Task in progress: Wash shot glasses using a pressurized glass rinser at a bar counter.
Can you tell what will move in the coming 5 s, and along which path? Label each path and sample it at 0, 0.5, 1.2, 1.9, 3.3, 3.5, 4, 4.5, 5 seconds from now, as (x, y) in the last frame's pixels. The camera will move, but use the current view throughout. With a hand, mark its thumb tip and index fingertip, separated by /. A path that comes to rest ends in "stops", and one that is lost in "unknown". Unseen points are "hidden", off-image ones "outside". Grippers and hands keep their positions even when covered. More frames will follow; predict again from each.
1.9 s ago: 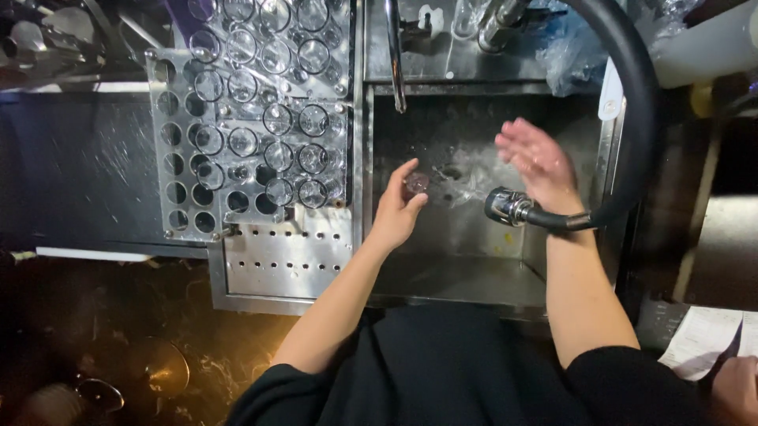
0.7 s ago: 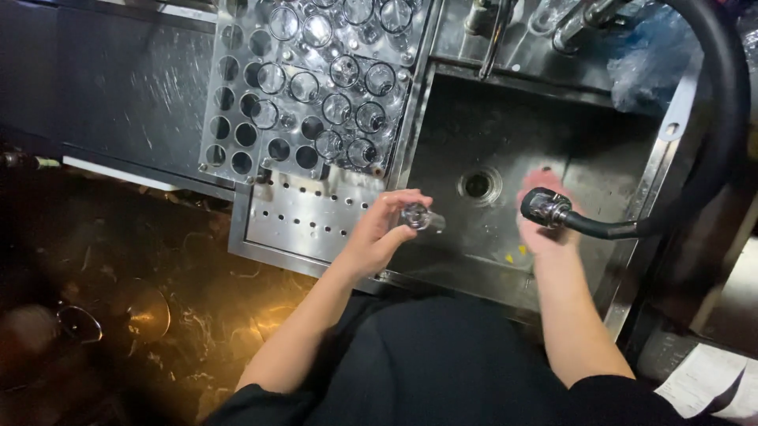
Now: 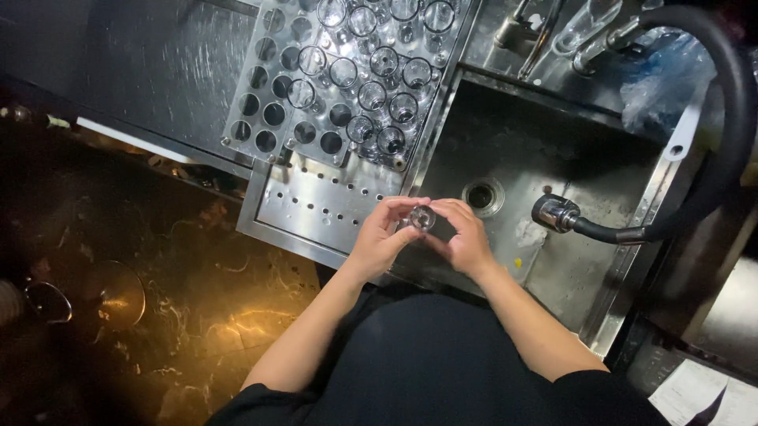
clear shot glass: (420, 219) (350, 188) (330, 125) (331, 109) stops
left hand: (425, 231)/(420, 200) (349, 193)/(342, 166) (314, 113)/(323, 137) (301, 137)/(314, 148) (496, 159)/(488, 159) (499, 153)/(496, 159) (502, 153)/(508, 163) (498, 154)/(505, 164) (503, 161)/(504, 164)
right hand: (418, 237)/(429, 210) (423, 221)/(426, 201) (454, 206)/(454, 191) (483, 169)/(485, 148) (600, 169)/(589, 157) (652, 105)/(666, 80) (655, 62)/(670, 39) (654, 71)/(648, 66) (644, 79)/(649, 70)

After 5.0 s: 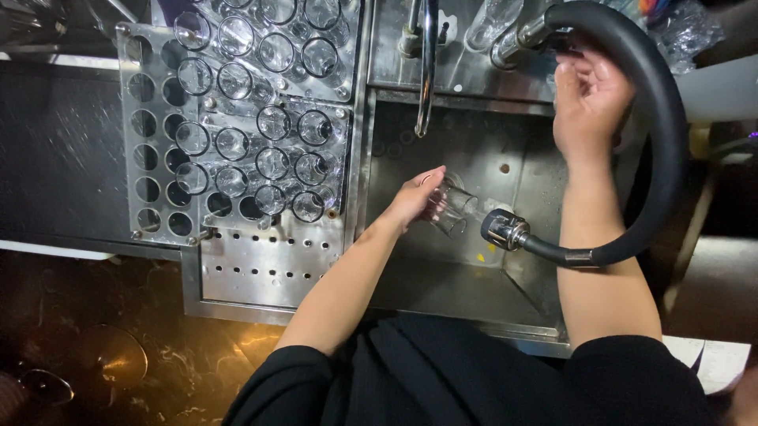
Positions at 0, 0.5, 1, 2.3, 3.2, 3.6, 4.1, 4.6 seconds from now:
clear shot glass: (456, 198) (454, 199) (455, 172) (440, 199) (440, 197) (448, 209) stops
clear shot glass: (447, 219) (446, 220) (455, 190) (437, 218) (435, 222) (441, 235) (431, 231) (431, 230)
faucet lever handle: (567, 51) (569, 58) (552, 47) stops
left hand: (441, 174)/(446, 170) (442, 178)/(442, 163) (433, 161)/(426, 162) (426, 169)/(423, 174) (434, 201)/(431, 179) (432, 214)/(439, 195) (431, 192)/(433, 183) (433, 189)/(435, 198)
right hand: (564, 65)/(569, 53) (567, 74)/(575, 52) (570, 159)/(572, 142) (516, 200)/(510, 182) (447, 208)/(455, 205) (455, 196)/(445, 201) (440, 215)/(443, 207) (439, 219)/(445, 215)

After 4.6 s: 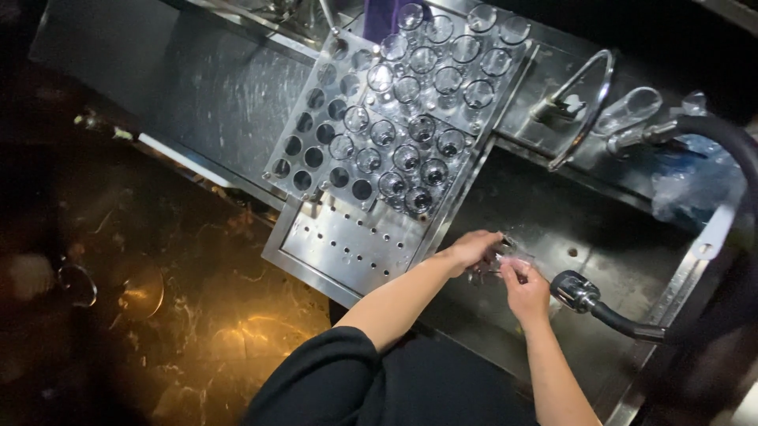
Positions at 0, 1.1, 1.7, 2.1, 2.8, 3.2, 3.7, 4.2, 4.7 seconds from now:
left hand: (505, 237)/(502, 247) (502, 233)/(493, 254) (506, 238)/(499, 245) (507, 235)/(494, 252) (501, 239)/(496, 252) (495, 245)/(511, 238) (499, 228)/(496, 227) (488, 235)/(498, 228) (503, 233)/(501, 241)

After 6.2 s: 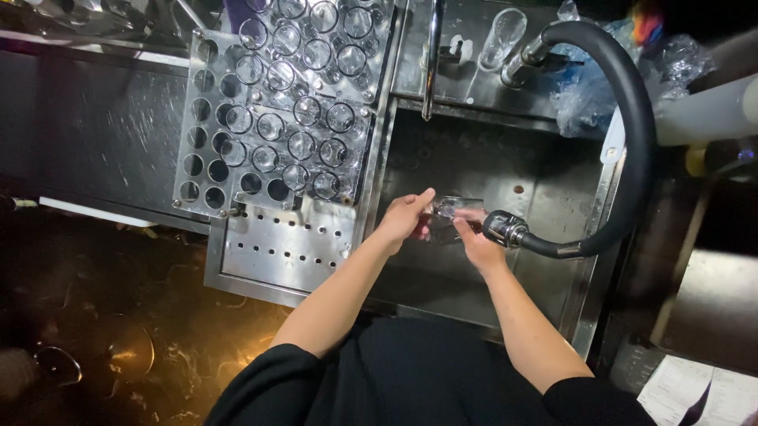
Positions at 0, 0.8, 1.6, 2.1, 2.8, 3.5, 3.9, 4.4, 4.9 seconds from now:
clear shot glass: (455, 209) (451, 209) (383, 220) (254, 232) (247, 188) (238, 181) stops
clear shot glass: (447, 234) (447, 236) (447, 231) (444, 231) (452, 205) (450, 208) (453, 218) (450, 231) (457, 222)
left hand: (433, 192)/(431, 211) (427, 201)/(431, 195) (382, 228)/(390, 205) (206, 222)/(232, 211) (233, 191)/(266, 189) (215, 201)/(263, 195) (354, 234)/(364, 251) (436, 244)/(422, 228) (437, 222)/(430, 217)
right hand: (453, 219)/(455, 215) (447, 218)/(451, 217) (458, 216)/(463, 207) (452, 214)/(464, 201) (451, 214)/(459, 204) (459, 211)/(467, 199) (459, 214)/(478, 196) (455, 210)/(479, 194) (469, 201)/(491, 183)

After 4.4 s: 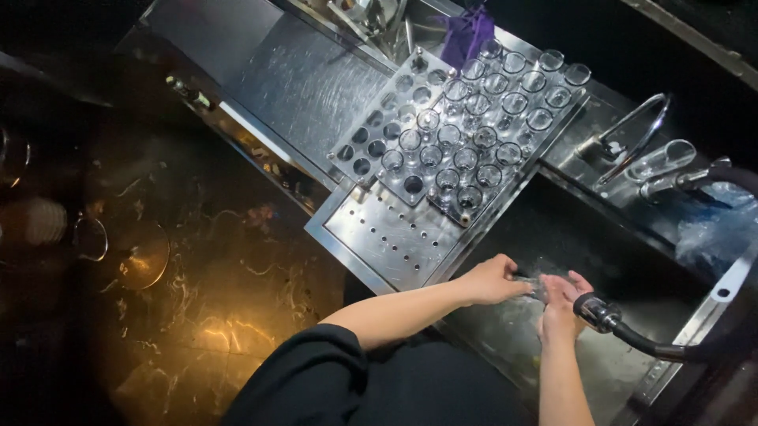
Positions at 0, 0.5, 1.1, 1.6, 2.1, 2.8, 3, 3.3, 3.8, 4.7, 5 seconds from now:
clear shot glass: (535, 288) (539, 285) (542, 285) (536, 280) (539, 281) (535, 281) (542, 286) (535, 284) (542, 279) (540, 279) (539, 271)
left hand: (531, 288)/(514, 272) (529, 273)/(516, 269) (537, 270)/(528, 292) (534, 266)/(525, 286) (534, 265)/(527, 285) (528, 262)/(526, 285) (530, 281)/(532, 269) (524, 269)/(521, 289) (534, 259)/(527, 283) (527, 265)/(534, 266) (530, 245)/(523, 264)
right hand: (541, 274)/(569, 271) (555, 273)/(582, 268) (560, 274)/(568, 270) (553, 277)/(567, 268) (553, 279)/(573, 271) (556, 273)/(572, 269) (566, 271)/(582, 270) (558, 273)/(553, 271) (568, 268)/(579, 278) (565, 265)/(586, 276) (572, 272)/(582, 273)

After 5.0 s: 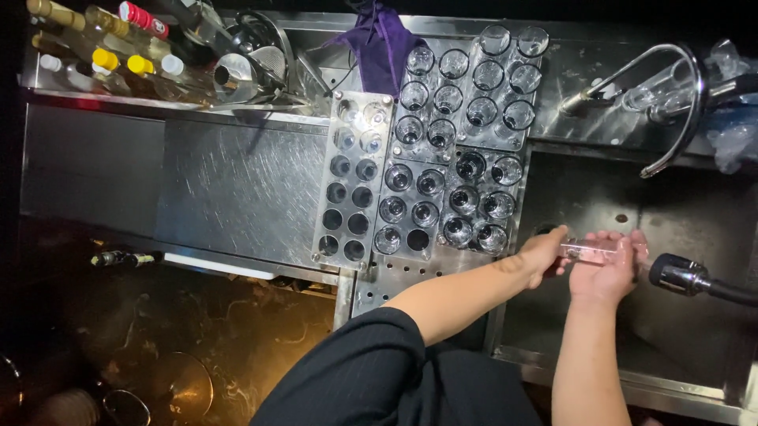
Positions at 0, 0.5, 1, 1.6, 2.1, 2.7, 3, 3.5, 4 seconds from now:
clear shot glass: (589, 251) (594, 252) (597, 253) (599, 243) (595, 247) (588, 254) (587, 260) (588, 258) (624, 264)
left hand: (564, 226)/(569, 251) (577, 231)/(581, 251) (589, 240)/(587, 246) (570, 231)/(570, 250) (570, 240)/(564, 247) (577, 255)/(571, 247) (572, 252)/(565, 246) (586, 262)/(575, 244) (613, 278)/(622, 246)
right hand: (625, 239)/(634, 233) (625, 247)/(627, 241) (634, 246)/(615, 240) (619, 239)/(615, 230) (618, 239)/(621, 232) (628, 241)/(615, 237) (624, 250)/(603, 238) (620, 258)/(599, 260) (591, 258)/(574, 251)

